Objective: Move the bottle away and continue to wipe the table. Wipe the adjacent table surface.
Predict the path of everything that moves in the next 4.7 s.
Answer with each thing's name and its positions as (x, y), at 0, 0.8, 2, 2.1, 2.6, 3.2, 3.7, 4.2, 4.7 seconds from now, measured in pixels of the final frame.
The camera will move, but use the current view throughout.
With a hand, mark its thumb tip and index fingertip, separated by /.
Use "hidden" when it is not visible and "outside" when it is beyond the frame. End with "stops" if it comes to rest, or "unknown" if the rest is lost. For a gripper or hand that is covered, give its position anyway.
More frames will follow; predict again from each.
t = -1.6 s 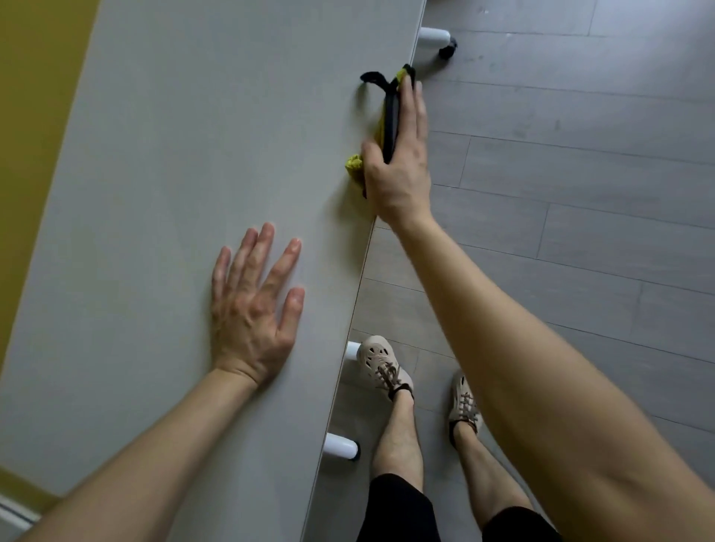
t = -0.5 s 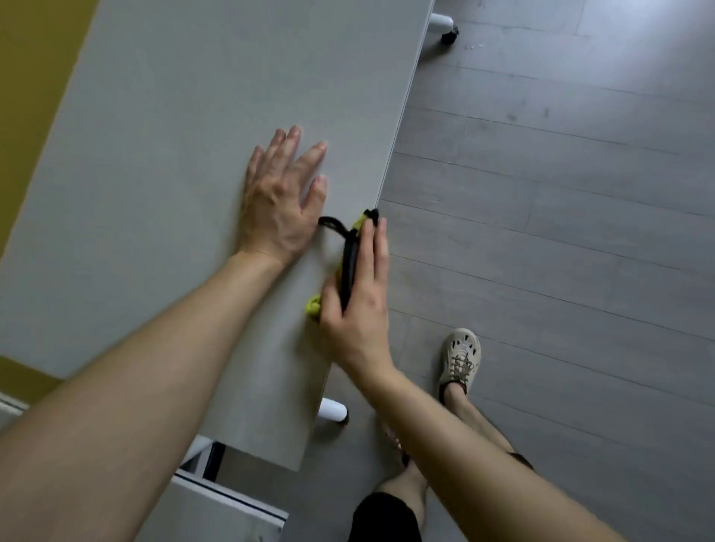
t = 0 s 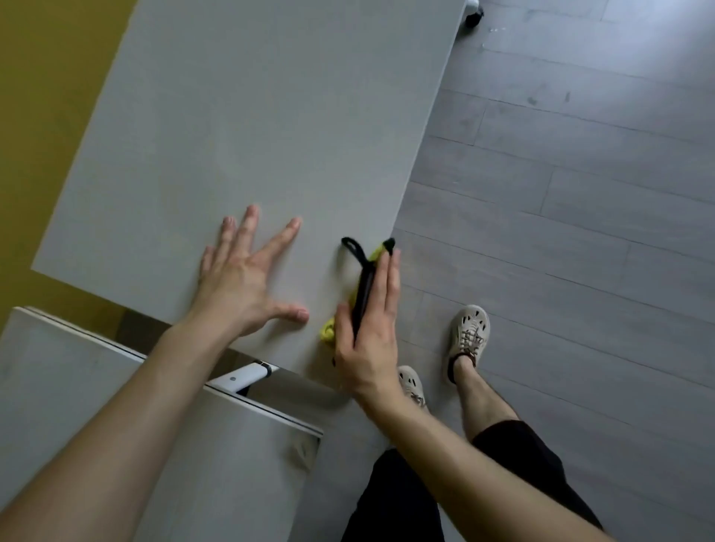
yellow and black cleaning cloth: (362, 293) (369, 369) (130, 328) (119, 354) (158, 293) (153, 323) (113, 300) stops
left hand: (314, 311)/(294, 210) (316, 308)/(295, 213) (118, 335)/(125, 361) (129, 348)/(132, 374) (218, 299)/(159, 299) (180, 328)/(140, 343) (126, 306)/(92, 310) (120, 295)/(100, 305) (118, 296)/(97, 305)
right hand: (344, 301)/(384, 248) (368, 397)/(378, 327) (291, 125)/(283, 135) (259, 140)/(249, 151) (184, 185)/(177, 193) (148, 236)/(113, 231) (147, 232)/(111, 224) stops

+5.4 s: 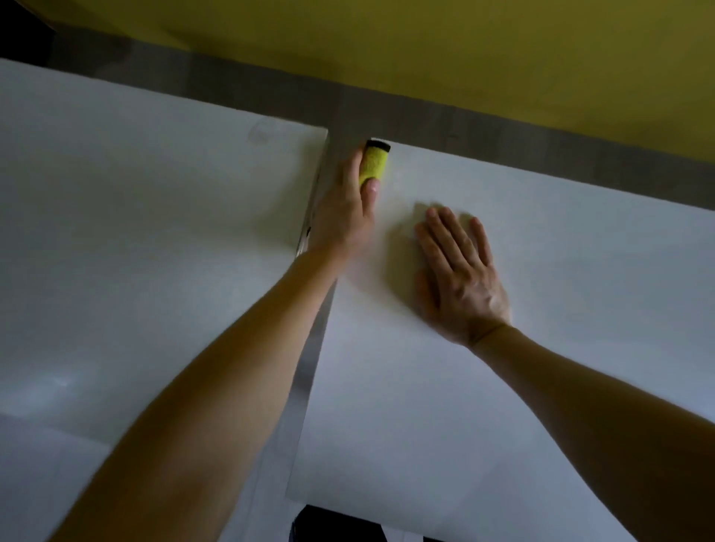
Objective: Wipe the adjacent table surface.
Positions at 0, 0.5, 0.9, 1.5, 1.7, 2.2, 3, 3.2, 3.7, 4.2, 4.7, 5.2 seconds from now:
yellow and black cleaning cloth: (373, 163) (356, 210) (308, 386) (298, 434) (322, 339) (391, 127) (468, 208) (543, 200) (549, 183) (532, 177) (474, 166) (351, 137)
left hand: (370, 178)/(353, 151) (355, 226)/(335, 195) (310, 403)/(293, 362) (298, 454)/(285, 415) (324, 358)/(306, 320) (383, 140)/(375, 103) (386, 266)/(361, 227) (386, 271)/(361, 230) (386, 271)/(360, 230) (379, 271)/(356, 232) (382, 269)/(359, 232) (386, 263)/(359, 225)
right hand: (424, 265)/(431, 221) (421, 266)/(426, 219) (417, 268)/(424, 218) (420, 269)/(425, 219) (420, 270)/(425, 220) (421, 267)/(428, 220) (451, 243)/(477, 187) (529, 221)/(561, 193) (541, 190)/(561, 180) (524, 174)/(544, 169) (468, 164)/(485, 161) (346, 141)/(359, 125)

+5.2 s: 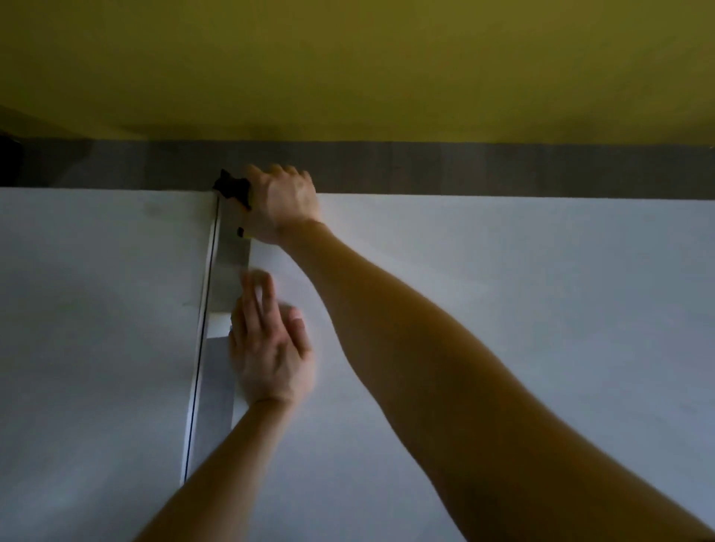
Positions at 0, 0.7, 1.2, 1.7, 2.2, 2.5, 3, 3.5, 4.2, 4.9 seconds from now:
yellow and black cleaning cloth: (239, 196) (412, 200) (376, 197) (457, 200) outside (462, 201) outside outside outside outside
left hand: (289, 307)/(258, 275) (433, 295)/(401, 266) (437, 299)/(406, 270) (436, 295)/(406, 266) (435, 294)/(408, 266) (440, 296)/(427, 269) (650, 286)/(625, 252) (647, 287)/(622, 250) (638, 284)/(613, 249) (642, 286)/(615, 249)
right hand: (232, 200)/(248, 183) (410, 203)/(425, 200) (369, 201)/(383, 197) (454, 193)/(445, 165) (710, 196)/(704, 192) (457, 200)/(452, 192) outside outside outside outside

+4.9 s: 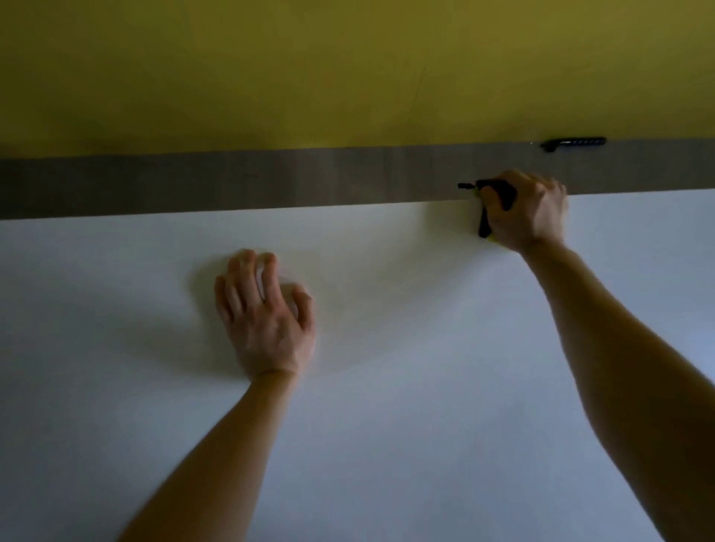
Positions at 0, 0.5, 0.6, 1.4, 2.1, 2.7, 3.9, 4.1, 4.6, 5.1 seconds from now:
yellow and black cleaning cloth: (498, 198) (431, 205) (569, 203) (696, 191) (591, 198) (661, 193) outside outside outside outside
left hand: (290, 287)/(265, 255) (285, 287)/(265, 258) (289, 288)/(280, 259) (518, 276)/(505, 245) (519, 274)/(506, 245) (521, 276)/(507, 245) (665, 276)/(655, 240) stops
right hand: (484, 190)/(490, 193) (420, 202)/(416, 193) (562, 194)/(561, 185) (685, 181)/(682, 188) (592, 187)/(593, 195) (653, 181)/(653, 191) outside outside outside outside

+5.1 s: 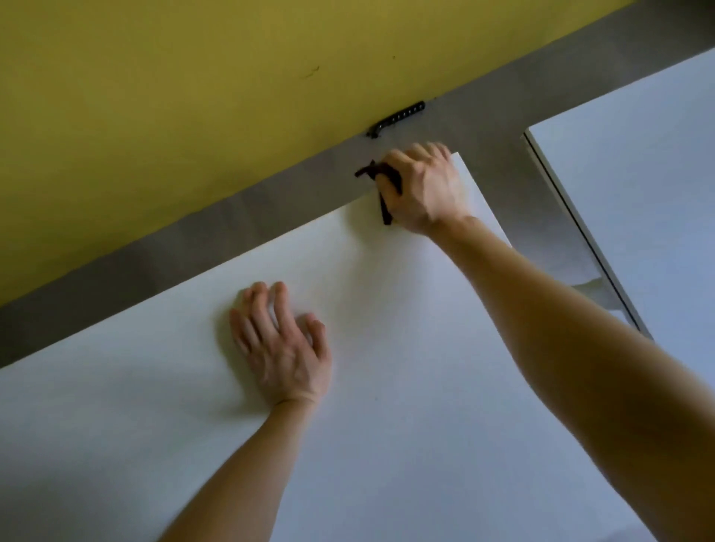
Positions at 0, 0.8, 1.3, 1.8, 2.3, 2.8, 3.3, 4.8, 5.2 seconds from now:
yellow and black cleaning cloth: (388, 182) (475, 388) (510, 439) outside outside outside outside outside outside
left hand: (299, 316)/(273, 288) (307, 325)/(283, 300) (424, 456)/(410, 446) (700, 504)/(714, 475) outside outside (711, 348)/outside outside (697, 329)/(712, 231)
right hand: (383, 172)/(386, 168) (475, 414)/(527, 379) (540, 468)/(557, 430) outside outside outside outside outside outside

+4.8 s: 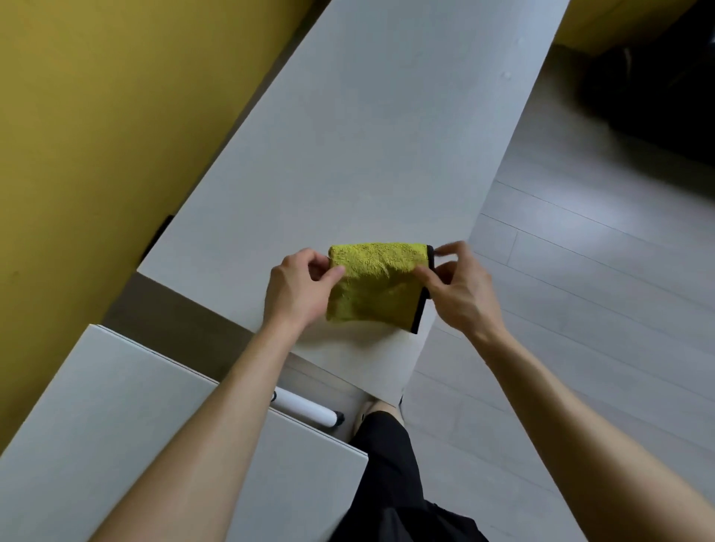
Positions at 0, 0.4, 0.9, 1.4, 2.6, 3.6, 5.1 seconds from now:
yellow and black cleaning cloth: (378, 283) (372, 277) (369, 304) (355, 319) (370, 327) (330, 248) (246, 252)
left hand: (342, 267)/(330, 270) (322, 322)/(294, 256) (314, 349)/(275, 251) (315, 354)/(275, 251) (318, 357)/(281, 251) (312, 353)/(269, 251) (198, 377)/(141, 380)
right hand: (418, 264)/(433, 255) (357, 308)/(364, 256) (347, 340)/(340, 281) (323, 349)/(316, 299) (337, 353)/(332, 303) (301, 271)/(288, 237) (221, 289)/(191, 252)

